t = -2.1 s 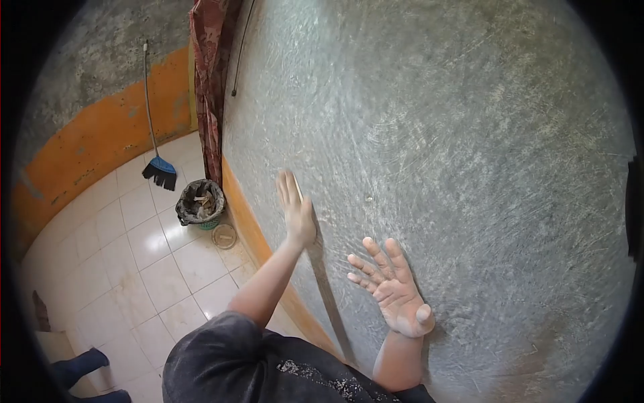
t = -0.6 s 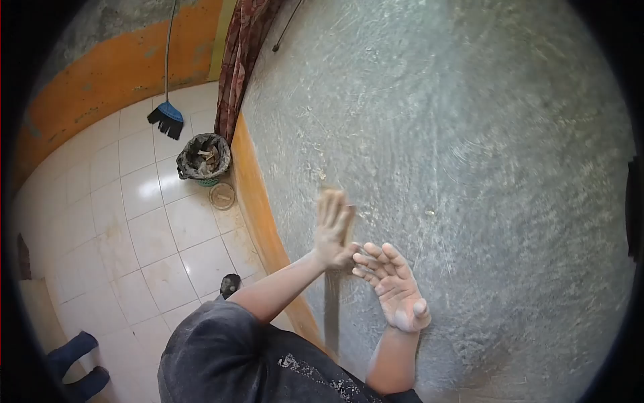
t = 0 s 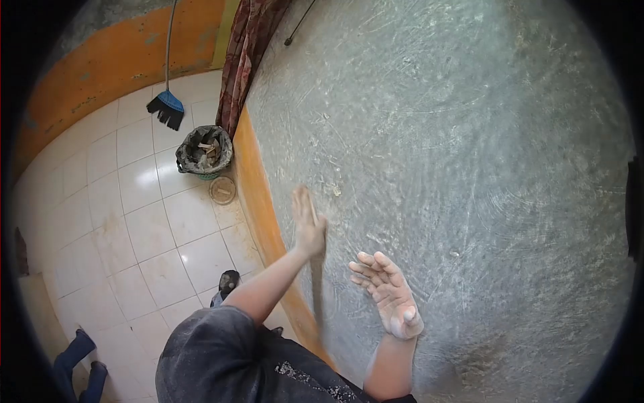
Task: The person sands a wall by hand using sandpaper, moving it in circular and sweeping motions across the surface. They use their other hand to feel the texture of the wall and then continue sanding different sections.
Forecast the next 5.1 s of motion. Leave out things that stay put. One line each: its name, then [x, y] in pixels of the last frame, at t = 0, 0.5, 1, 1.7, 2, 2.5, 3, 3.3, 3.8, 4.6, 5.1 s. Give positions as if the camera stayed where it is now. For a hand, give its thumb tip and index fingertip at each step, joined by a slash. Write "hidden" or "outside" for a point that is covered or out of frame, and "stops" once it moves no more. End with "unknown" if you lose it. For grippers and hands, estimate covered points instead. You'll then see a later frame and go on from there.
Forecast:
tan sandpaper sheet: [307, 205] [308, 185] [313, 155] [312, 100] [307, 143] [313, 169] [340, 146] [330, 58] [527, 167] outside outside
left hand: [325, 214]/[305, 188] [325, 195]/[307, 168] [334, 170]/[310, 136] [343, 114]/[315, 86] [329, 158]/[309, 125] [333, 181]/[314, 152] [361, 175]/[348, 130] [335, 50]/[319, 37] [480, 87]/[509, 109] [437, 375]/[425, 379] outside/[424, 398]

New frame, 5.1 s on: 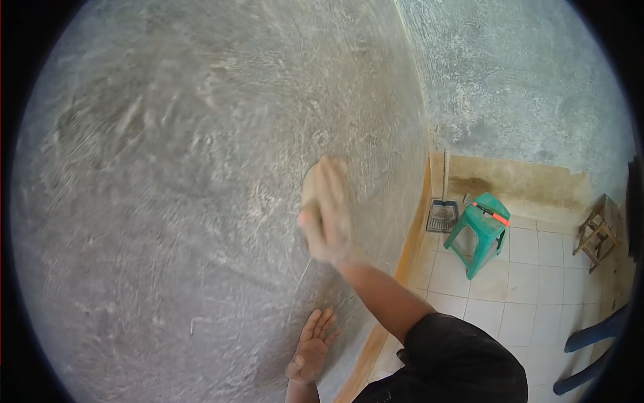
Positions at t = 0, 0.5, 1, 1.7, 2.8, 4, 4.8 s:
tan sandpaper sheet: [320, 196] [323, 190] [314, 213] [193, 266] [191, 51] [346, 43] [362, 56]
left hand: [302, 356]/[317, 309] [322, 325]/[333, 284] [309, 336]/[324, 289] [216, 381]/[179, 357] [131, 274]/[67, 206] [279, 100]/[270, 32] [305, 87]/[296, 32]
right hand: [308, 212]/[323, 169] [320, 197]/[328, 157] [310, 233]/[305, 189] [209, 296]/[159, 248] [174, 74]/[163, 25] [327, 54]/[325, 28] [357, 68]/[349, 42]

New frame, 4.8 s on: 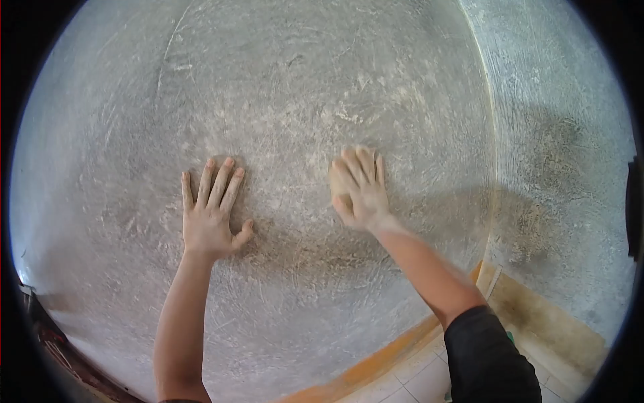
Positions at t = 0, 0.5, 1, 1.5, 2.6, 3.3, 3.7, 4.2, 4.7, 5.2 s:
tan sandpaper sheet: [350, 175] [352, 153] [353, 152] [355, 180] [381, 189] [441, 168] [435, 103] [430, 103] [433, 127] [437, 144]
left hand: [243, 220]/[239, 169] [269, 197]/[271, 144] [279, 188]/[282, 137] unknown
right hand: [337, 191]/[340, 156] [338, 168]/[342, 134] [337, 166]/[343, 130] [341, 194]/[343, 159] [361, 197]/[389, 168] [424, 169]/[448, 153] [422, 104]/[439, 84] [416, 111]/[424, 85] [415, 144]/[425, 110] [420, 165]/[429, 128]

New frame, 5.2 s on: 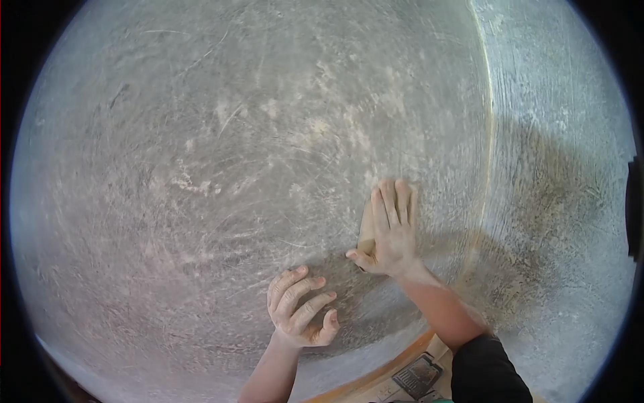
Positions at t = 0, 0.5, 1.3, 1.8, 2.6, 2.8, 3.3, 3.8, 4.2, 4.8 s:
tan sandpaper sheet: [382, 219] [419, 225] [395, 268] [395, 285] [372, 270] [374, 294] [287, 330] [230, 361] [197, 379] [175, 367]
left hand: [336, 309]/[331, 300] [348, 303]/[342, 296] [349, 331]/[358, 303] [337, 324]/[361, 310] [304, 322]/[344, 320] [272, 334]/[316, 332] [194, 358]/[235, 360] [155, 376]/[184, 378] [152, 383]/[174, 383] outside/[160, 398]
right hand: [345, 250]/[376, 188] [393, 215]/[422, 184] [376, 286]/[392, 248] [390, 274]/[415, 249] [348, 279]/[378, 237] [356, 301]/[383, 270] [269, 331]/[297, 301] [219, 361]/[233, 339] [191, 379]/[190, 358] [167, 368]/[169, 348]

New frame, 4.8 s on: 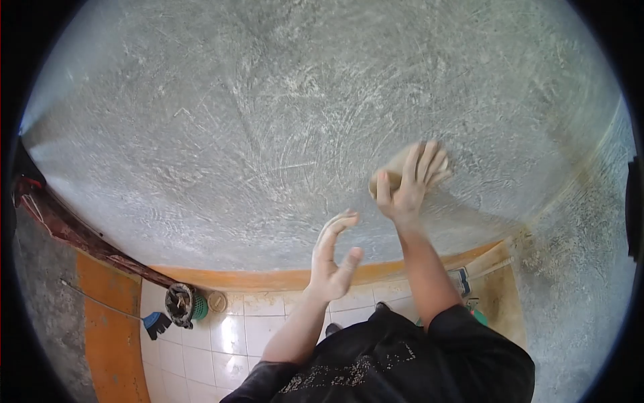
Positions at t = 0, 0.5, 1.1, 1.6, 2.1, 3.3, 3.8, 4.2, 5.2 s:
tan sandpaper sheet: [408, 169] [418, 153] [361, 157] [293, 192] [212, 208] [182, 216] [188, 218] [163, 198] [125, 182]
left hand: [358, 250]/[353, 218] [440, 217]/[407, 163] [383, 167]/[330, 163] [314, 180]/[277, 176] [226, 192]/[202, 196] [220, 213]/[184, 207] [216, 209]/[183, 209] [190, 183]/[156, 190] [155, 188]/[128, 170]
right hand: [382, 172]/[414, 143] [389, 166]/[406, 134] [426, 194]/[417, 193] [439, 199]/[426, 191] [351, 221]/[323, 216] [206, 206]/[190, 182] [212, 200]/[197, 182] [229, 172]/[196, 182] [146, 194]/[144, 187]

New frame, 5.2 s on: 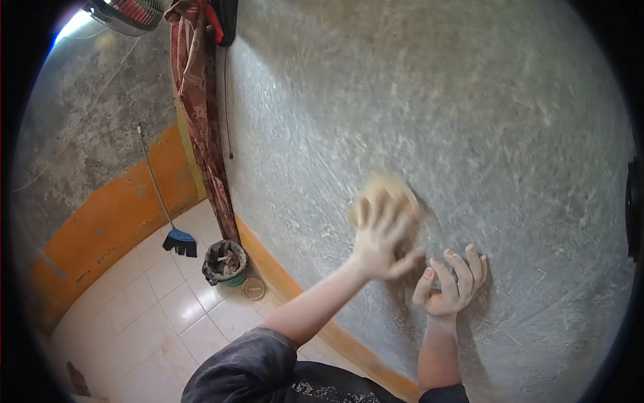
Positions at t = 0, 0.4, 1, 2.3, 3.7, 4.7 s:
tan sandpaper sheet: [385, 203] [365, 181] [398, 219] [344, 259] [322, 233] [298, 204]
left hand: [417, 253]/[412, 203] [402, 231]/[389, 181] [417, 268]/[418, 222] [363, 257]/[335, 239] [354, 261]/[332, 228] [313, 215]/[288, 191]
right hand: [435, 273]/[438, 262] [428, 261]/[430, 256] [468, 271]/[475, 255] [467, 316]/[465, 306] [348, 226]/[353, 224] [349, 233]/[350, 232]

